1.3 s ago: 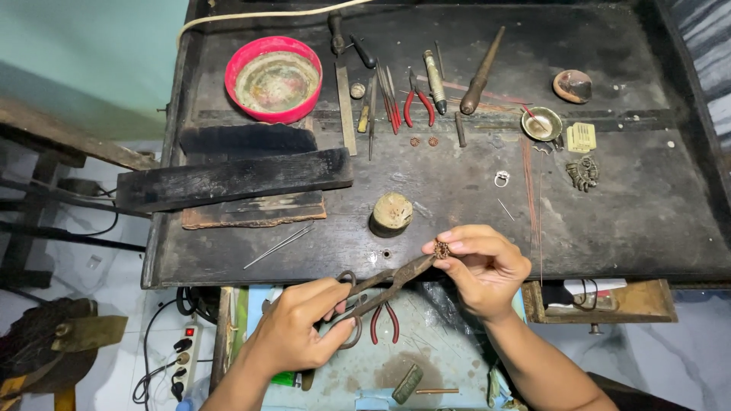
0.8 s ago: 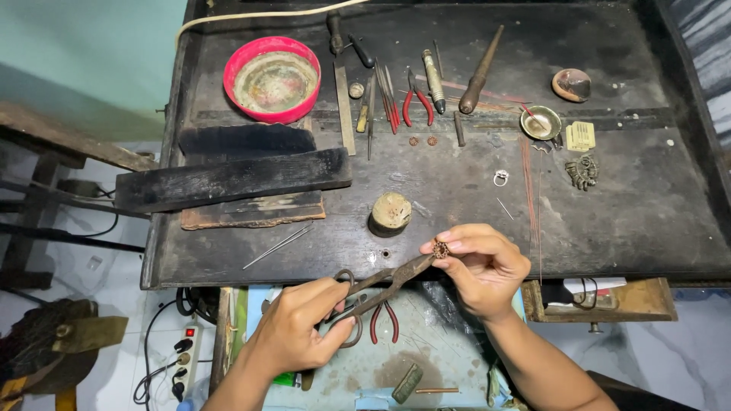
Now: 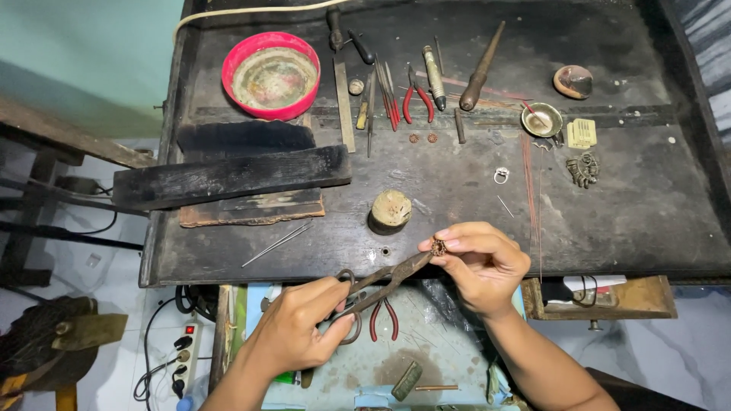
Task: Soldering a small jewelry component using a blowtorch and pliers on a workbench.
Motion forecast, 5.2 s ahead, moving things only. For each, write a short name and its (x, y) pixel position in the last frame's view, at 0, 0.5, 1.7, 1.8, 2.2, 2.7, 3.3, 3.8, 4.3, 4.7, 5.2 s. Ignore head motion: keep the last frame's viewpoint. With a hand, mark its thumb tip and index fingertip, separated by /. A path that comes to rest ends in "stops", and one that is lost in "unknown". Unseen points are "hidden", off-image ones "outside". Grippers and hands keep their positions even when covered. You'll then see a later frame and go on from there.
left hand: (347, 314)/(335, 315) (348, 311)/(337, 318) (346, 331)/(339, 328) (346, 326)/(337, 321) (348, 318)/(342, 308) (347, 316)/(337, 318) (350, 309)/(332, 319) (351, 311)/(337, 321) (355, 306)/(344, 317) (351, 315)/(350, 314) (348, 311)/(347, 296)

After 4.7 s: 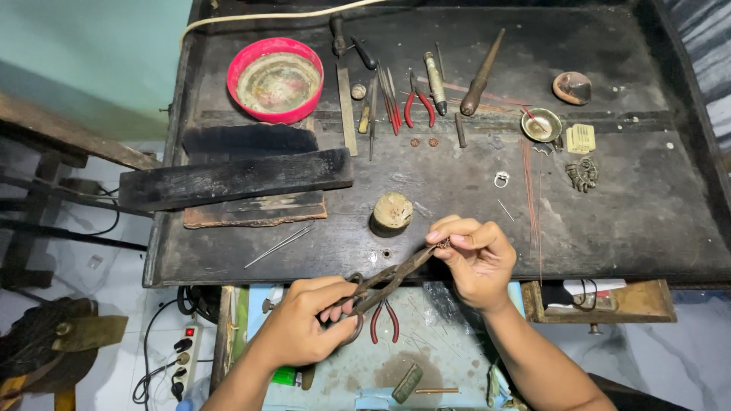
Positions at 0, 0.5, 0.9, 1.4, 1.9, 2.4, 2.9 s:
rusty metal shears: (376, 289) (376, 288) (376, 286) (376, 286) (378, 288) (376, 294) (341, 270)
left hand: (352, 315)/(352, 315) (350, 312)/(349, 297) (349, 307)/(347, 289) (350, 307)/(343, 300) (352, 311)/(345, 317) (349, 318)/(353, 313) (328, 302)/(330, 291)
right hand: (442, 251)/(459, 248) (437, 260)/(456, 255) (439, 260)/(458, 257) (437, 258)/(454, 259) (435, 255)/(450, 259) (441, 261)/(457, 257) (427, 291)/(431, 288)

